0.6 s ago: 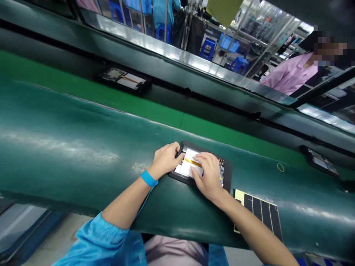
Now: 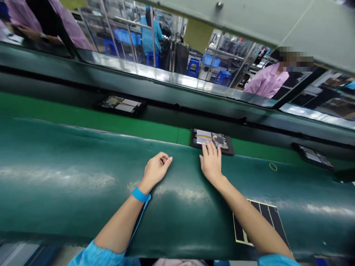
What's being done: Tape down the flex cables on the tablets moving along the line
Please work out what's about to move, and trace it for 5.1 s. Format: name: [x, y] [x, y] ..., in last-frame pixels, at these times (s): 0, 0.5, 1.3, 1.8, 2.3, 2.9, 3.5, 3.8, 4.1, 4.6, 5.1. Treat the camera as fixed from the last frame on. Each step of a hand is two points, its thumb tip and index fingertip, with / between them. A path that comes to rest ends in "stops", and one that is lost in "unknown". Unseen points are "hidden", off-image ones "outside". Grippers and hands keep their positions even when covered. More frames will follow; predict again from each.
opened tablet on black tray: [212, 142] [248, 137] stops
yellow rubber band: [273, 166] [273, 166] [273, 166] [274, 166] [211, 162] [189, 159] [171, 173] [170, 175] [168, 178] [167, 180] hidden
left hand: [170, 158]/[168, 162] [172, 164]/[170, 165] [171, 162]/[168, 165] [175, 164]/[174, 165] [205, 164]/[204, 157] [185, 149]/[185, 148] [170, 134]/[170, 139] [164, 133]/[165, 143] [163, 132]/[164, 143] [160, 132]/[162, 141] [158, 132]/[161, 141]
right hand: [199, 158]/[198, 146] [187, 163]/[185, 156] [185, 162]/[186, 156] [267, 164]/[270, 164] [216, 158]/[213, 162] [192, 168]/[192, 178] [173, 195]/[177, 209] [173, 193]/[177, 207] [172, 197]/[176, 211] [171, 197]/[175, 210] [166, 205]/[171, 219]

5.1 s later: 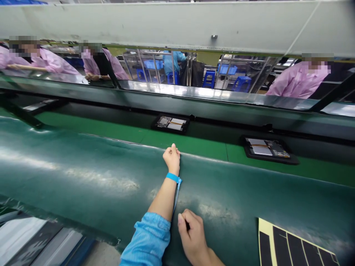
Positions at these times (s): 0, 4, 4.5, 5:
opened tablet on black tray: [171, 124] hidden [218, 191] [247, 216]
right hand: [180, 217]/[184, 234] [189, 229]/[183, 223] [180, 244]/[180, 240] [193, 251]/[188, 246]

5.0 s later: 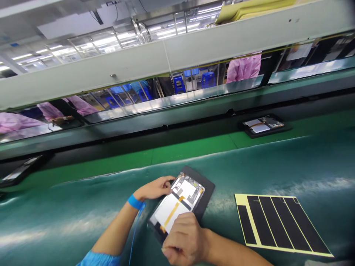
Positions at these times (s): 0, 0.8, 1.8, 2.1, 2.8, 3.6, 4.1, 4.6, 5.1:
opened tablet on black tray: [181, 202] [186, 191] [197, 192] stops
left hand: [173, 191]/[175, 182] [160, 185]/[160, 180] [174, 181]/[177, 174] [175, 187]/[178, 187] [172, 187]/[174, 188] [173, 186]/[175, 186] [176, 184]/[176, 184] [178, 186]/[176, 184] [178, 186]/[176, 184]
right hand: [166, 252]/[166, 249] [202, 174]/[203, 163] [183, 194]/[182, 191] [184, 191]/[184, 193] [185, 188]/[186, 189] [183, 186]/[184, 187] [181, 188]/[183, 189] stops

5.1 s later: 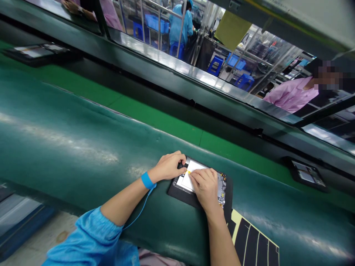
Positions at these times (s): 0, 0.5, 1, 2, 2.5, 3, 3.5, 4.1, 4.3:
right hand: [191, 173]/[190, 177] [190, 174]/[189, 176] [189, 175]/[188, 175] [187, 183]/[185, 172] [189, 184]/[186, 173] [189, 185]/[185, 173] [188, 185]/[185, 172] stops

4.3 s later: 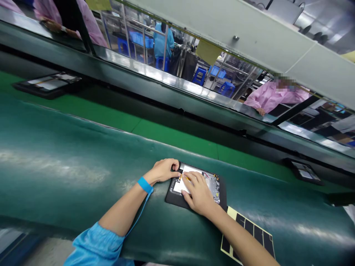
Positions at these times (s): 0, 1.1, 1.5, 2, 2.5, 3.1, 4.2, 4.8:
black tape strip: hidden hidden hidden [228, 234] [228, 234] [228, 235] [244, 238] [197, 190]
left hand: [179, 174]/[176, 172] [179, 166]/[174, 169] [178, 166]/[172, 169] [178, 165]/[173, 167] [218, 221]/[218, 216] [229, 236]/[229, 218] [222, 206]/[229, 204] [190, 178]/[209, 185]
right hand: [184, 191]/[180, 176] [243, 199]/[240, 200] [242, 219]/[239, 222] [234, 220]/[227, 218] [233, 219]/[230, 222] [235, 222]/[233, 227] [250, 230]/[247, 236] [201, 185]/[199, 188]

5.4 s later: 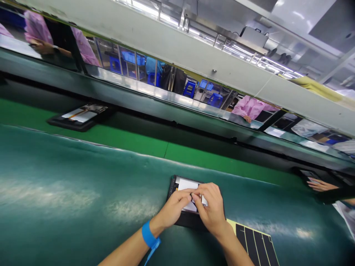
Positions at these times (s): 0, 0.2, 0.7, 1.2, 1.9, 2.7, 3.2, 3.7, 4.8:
black tape strip: [192, 198] [192, 197] [186, 188] [184, 184] [188, 191] [185, 191] [184, 191] [183, 190] [182, 186]
left hand: [195, 196]/[204, 200] [195, 196]/[204, 201] [184, 190]/[194, 186] [182, 188]/[189, 178] [187, 196]/[191, 186] [185, 192]/[189, 183] [185, 194]/[187, 181] [185, 195]/[183, 179] [186, 190]/[179, 175]
right hand: [195, 195]/[194, 196] [196, 195]/[195, 195] [199, 192]/[197, 184] [191, 195]/[194, 192] [196, 194]/[193, 193] [189, 200]/[189, 199] [188, 200]/[191, 193] [192, 195]/[193, 188] [189, 196]/[188, 193]

